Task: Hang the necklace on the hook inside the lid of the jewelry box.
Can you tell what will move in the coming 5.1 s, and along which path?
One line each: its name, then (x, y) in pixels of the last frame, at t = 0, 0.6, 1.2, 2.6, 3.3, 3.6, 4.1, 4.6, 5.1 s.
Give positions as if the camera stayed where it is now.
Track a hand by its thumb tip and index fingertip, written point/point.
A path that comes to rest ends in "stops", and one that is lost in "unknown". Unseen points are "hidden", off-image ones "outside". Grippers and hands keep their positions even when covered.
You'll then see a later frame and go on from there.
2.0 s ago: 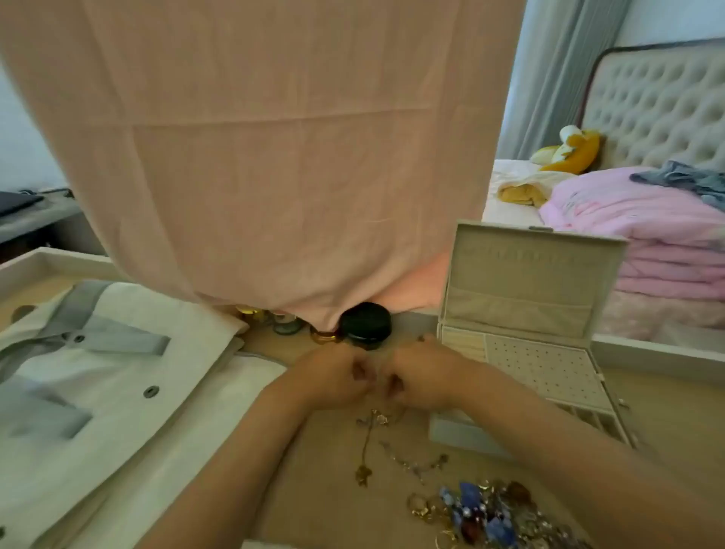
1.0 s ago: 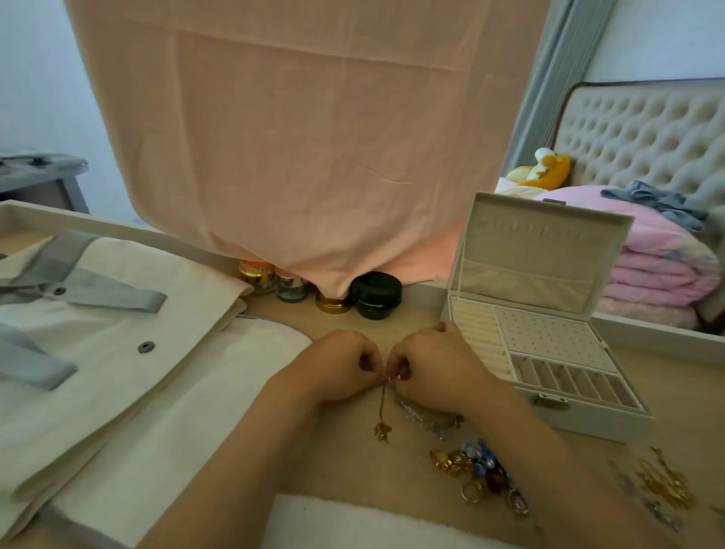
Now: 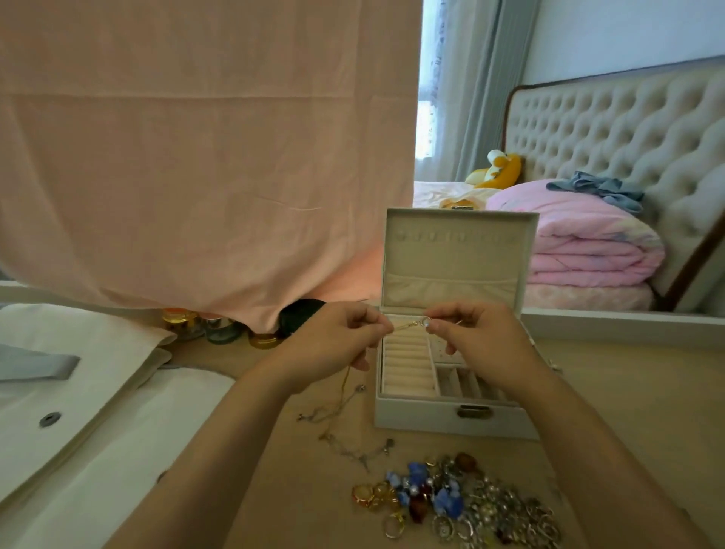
gold pendant necklace: (353, 362) (439, 332) (427, 333) (405, 327) (412, 320) (420, 291) (404, 234) (402, 247) (408, 266)
left hand: (386, 324)/(392, 331) (443, 325)/(442, 337) (412, 328)/(415, 334) (406, 309)/(409, 307) (407, 279)/(399, 306) (405, 273)/(400, 287) (393, 227)/(386, 251) (395, 243)/(387, 268) (416, 276)/(412, 288)
right hand: (429, 321)/(425, 313) (451, 340)/(430, 319) (440, 329)/(435, 331) (410, 319)/(401, 320) (432, 295)/(430, 314) (434, 277)/(431, 292) (417, 223)/(421, 230) (406, 248)/(411, 263) (400, 262)/(396, 267)

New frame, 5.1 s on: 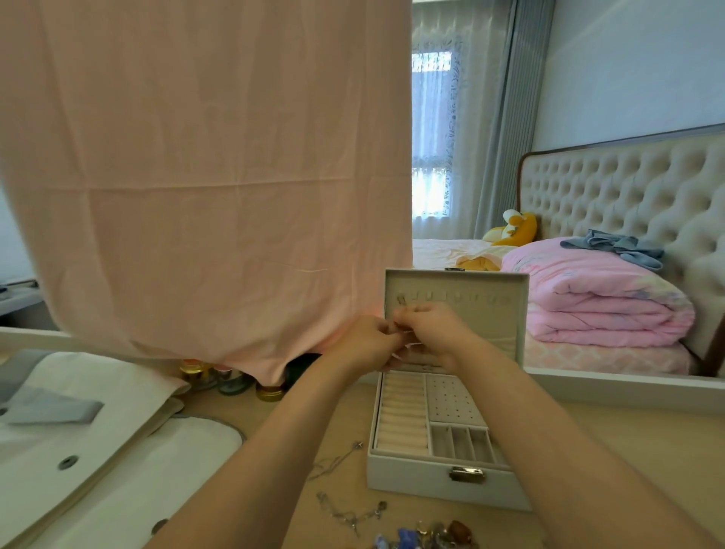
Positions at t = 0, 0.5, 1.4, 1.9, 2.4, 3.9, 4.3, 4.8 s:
gold pendant necklace: (402, 323) (406, 313) (415, 353) (411, 314) (404, 312) stops
thin silver pendant necklace: (335, 462) (335, 462) (335, 462) (335, 462) (335, 462) (309, 472) (297, 466) (323, 422)
left hand: (408, 332)/(407, 344) (424, 336)/(432, 332) (424, 322)/(432, 322) (410, 361)/(416, 338) (411, 345)/(418, 324) (310, 471)/(305, 466) (303, 454)/(303, 454) (319, 377)/(324, 377)
right hand: (394, 319)/(390, 323) (407, 316)/(400, 324) (409, 355)/(406, 366) (432, 290)/(430, 302) (419, 309)/(417, 322) (314, 463)/(310, 454) (305, 456)/(307, 463) (341, 371)/(337, 379)

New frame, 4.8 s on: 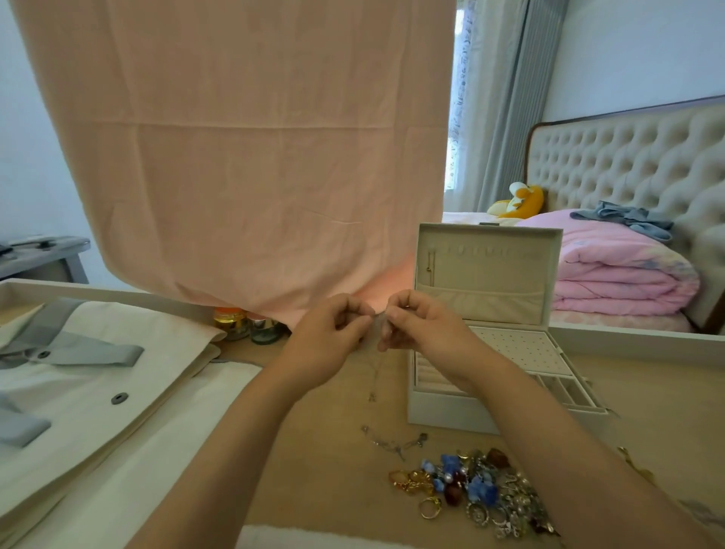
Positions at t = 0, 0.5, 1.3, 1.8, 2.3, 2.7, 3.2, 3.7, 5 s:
thin silver pendant necklace: (376, 357) (476, 354) (460, 345) (465, 305) (457, 315) (466, 317) (453, 270) (443, 252) (465, 276)
left hand: (366, 319)/(372, 319) (464, 268)/(473, 268) (454, 268)/(456, 291) (440, 265)/(443, 273) (459, 283)/(463, 296) (453, 279)/(455, 291) (436, 246)/(432, 263) (431, 250)/(427, 271) (477, 298)/(477, 312)
right hand: (388, 313)/(387, 320) (477, 274)/(458, 283) (469, 287)/(477, 310) (487, 268)/(473, 276) (457, 296)/(443, 305) (471, 287)/(464, 295) (460, 237)/(465, 241) (454, 248)/(459, 254) (475, 277)/(463, 278)

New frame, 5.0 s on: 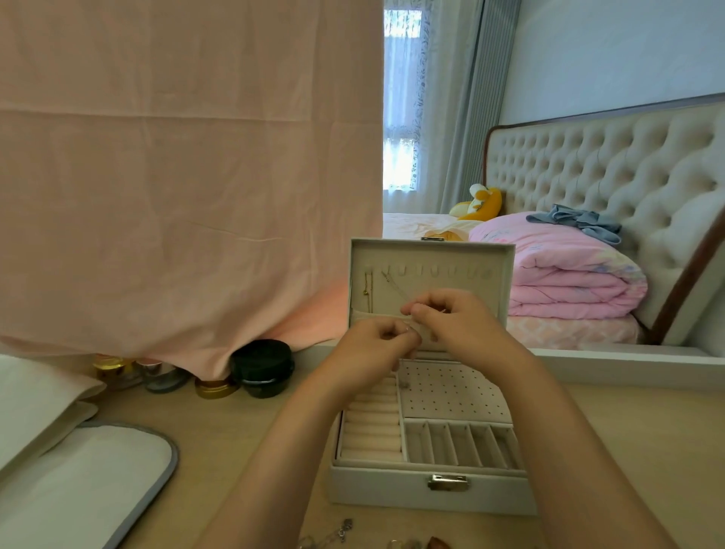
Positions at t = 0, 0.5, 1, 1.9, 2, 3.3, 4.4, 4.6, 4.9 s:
thin silver pendant necklace: (402, 306) (395, 331) (395, 295) (387, 294) (386, 293) (382, 300) stops
silver charm necklace: (328, 535) (328, 535) (328, 535) (328, 535) (328, 535) outside outside (323, 540) (371, 516)
left hand: (416, 332)/(417, 349) (395, 340)/(413, 324) (386, 342)/(397, 297) (383, 332)/(393, 308) (383, 331)/(394, 307) (300, 530)/(305, 521) (332, 475)/(339, 481) (324, 437)/(339, 468) (342, 381)/(340, 401)
right hand: (414, 305)/(400, 308) (395, 344)/(398, 362) (417, 272)/(414, 285) (398, 319)/(384, 314) (396, 329)/(379, 322) (313, 548)/(319, 541) (334, 459)/(346, 496) (365, 406)/(391, 456) (404, 367)/(420, 411)

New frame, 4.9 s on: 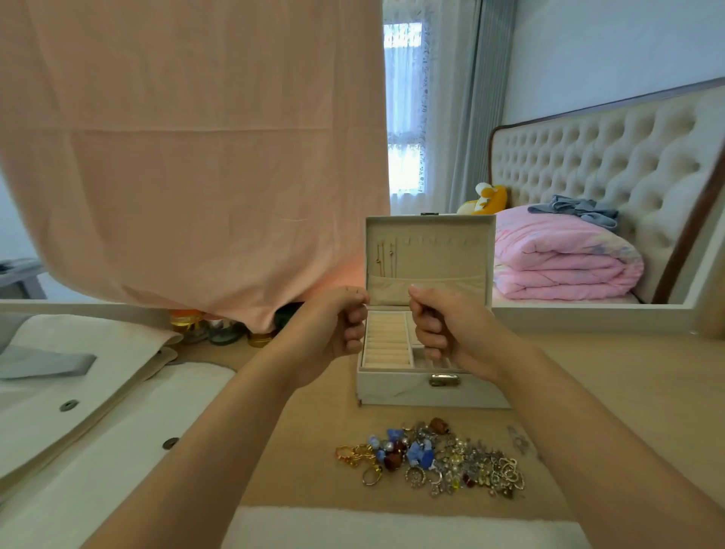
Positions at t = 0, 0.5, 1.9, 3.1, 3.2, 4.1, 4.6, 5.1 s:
silver charm necklace: (387, 368) (393, 375) (405, 269) (407, 243) (406, 244) (413, 275) (416, 268) (411, 281)
left hand: (365, 298)/(364, 306) (368, 294)/(366, 307) (388, 237)/(383, 253) (391, 235)/(386, 247) (391, 238)/(385, 252) (415, 287)/(415, 291) (424, 283)/(428, 296) (400, 295)/(423, 284)
right hand: (407, 290)/(419, 313) (437, 286)/(441, 302) (416, 228)/(420, 231) (416, 231)/(420, 235) (416, 238)/(420, 240) (418, 258)/(415, 266) (417, 265)/(413, 270) (399, 300)/(396, 303)

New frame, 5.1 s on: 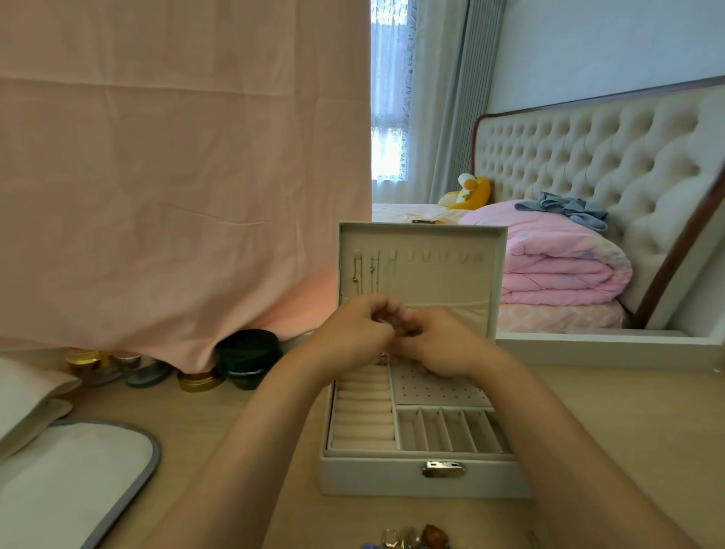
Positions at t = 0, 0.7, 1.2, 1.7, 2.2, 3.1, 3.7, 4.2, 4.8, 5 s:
silver charm necklace: (397, 311) (400, 284) (394, 281) stops
tangled gold chain necklace: hidden hidden hidden (597, 545) (597, 545) outside (596, 516) (582, 494) (574, 452) (565, 457)
left hand: (382, 333)/(412, 319) (376, 334)/(387, 290) (375, 323)/(378, 303) (403, 322)/(410, 284) (556, 432)/(571, 431) outside (594, 503)/(601, 491) (556, 467)/(568, 500) (580, 453)/(605, 479) (572, 433)/(600, 463)
right hand: (381, 339)/(377, 341) (408, 264)/(408, 277) (397, 300)/(386, 297) (428, 314)/(418, 292) (577, 440)/(568, 438) outside (611, 474)/(598, 477) (610, 479)/(580, 484) (590, 519)/(583, 521) (622, 541)/(581, 513)

